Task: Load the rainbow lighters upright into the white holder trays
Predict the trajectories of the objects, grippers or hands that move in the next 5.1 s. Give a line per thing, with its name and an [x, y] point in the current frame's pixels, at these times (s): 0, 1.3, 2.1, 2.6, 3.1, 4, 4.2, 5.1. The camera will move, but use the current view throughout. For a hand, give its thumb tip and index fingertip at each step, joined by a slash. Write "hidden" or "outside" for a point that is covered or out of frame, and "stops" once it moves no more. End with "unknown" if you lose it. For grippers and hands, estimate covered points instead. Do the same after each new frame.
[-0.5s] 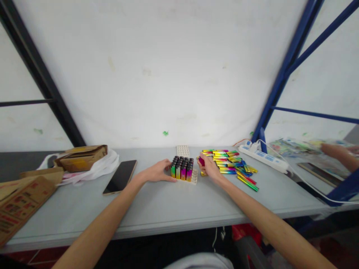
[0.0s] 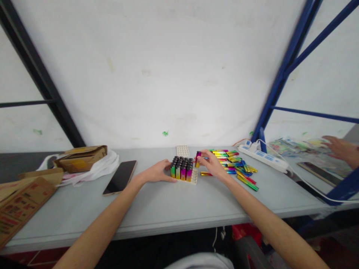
rainbow lighter: [198, 158] [196, 166] [196, 166] [196, 166] [196, 166] hidden hidden hidden
rainbow lighter: [206, 174] [207, 173] [204, 153] hidden hidden [195, 169] stops
right hand: [198, 157]/[197, 155] [210, 175]/[211, 174] [202, 148]/[202, 150] unknown

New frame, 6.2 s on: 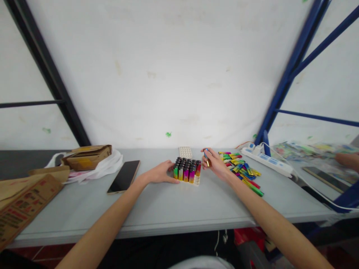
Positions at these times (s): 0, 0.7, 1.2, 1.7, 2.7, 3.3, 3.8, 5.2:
rainbow lighter: [207, 159] [208, 162] [203, 173] [197, 173] [197, 172] [197, 172] [197, 172] hidden
rainbow lighter: hidden hidden hidden hidden [206, 155] [209, 156] [209, 164] [196, 175]
right hand: [204, 151]/[202, 153] [201, 159]/[206, 167] [198, 163]/[198, 166] [199, 164]/[198, 164] [208, 153]/[207, 151] [209, 150]/[207, 158] [202, 163]/[210, 170] [194, 173]/[196, 169]

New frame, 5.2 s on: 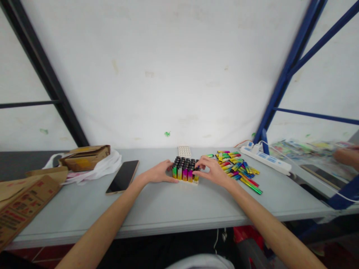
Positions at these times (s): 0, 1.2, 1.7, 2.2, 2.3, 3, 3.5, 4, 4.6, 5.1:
white holder tray: [186, 179] [186, 179] [186, 179] [186, 179] [185, 179] [186, 179] [185, 180] [185, 180] [182, 177] [184, 161]
white holder tray: [185, 151] [185, 151] [185, 151] [185, 151] [185, 151] [185, 151] [185, 151] [185, 151] [184, 151] [209, 143]
rainbow lighter: hidden [209, 153] [210, 155] [209, 161] [208, 159] [199, 174] [196, 176] [196, 176] [192, 172] [193, 156]
left hand: [178, 182]/[176, 171] [178, 182]/[176, 171] [178, 182]/[176, 171] [178, 182]/[176, 172] [178, 182]/[176, 171] [179, 182]/[176, 171] [179, 182]/[176, 171] [178, 184]/[173, 172] [174, 181]/[172, 171] [180, 166]/[175, 161]
right hand: [194, 172]/[195, 168] [207, 152]/[207, 154] [210, 149]/[209, 159] [206, 153]/[210, 165] [206, 151]/[207, 164] [196, 170]/[199, 168] [195, 177]/[196, 167] [195, 160]/[191, 158] [190, 157]/[188, 158] [210, 146]/[210, 147]

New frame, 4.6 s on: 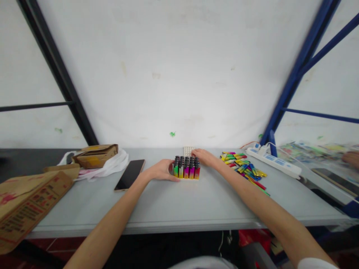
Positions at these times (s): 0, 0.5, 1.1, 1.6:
white holder tray: [187, 177] [189, 161] [193, 158] [193, 158]
white holder tray: [189, 151] [215, 143] [200, 174] [202, 172]
rainbow lighter: [197, 173] [198, 156] [201, 153] [201, 153]
left hand: [179, 181]/[177, 170] [185, 166]/[180, 161] [186, 163]/[179, 165] [199, 184]/[193, 172]
right hand: [195, 157]/[193, 158] [215, 147]/[215, 147] [200, 169]/[199, 169] [210, 157]/[210, 156]

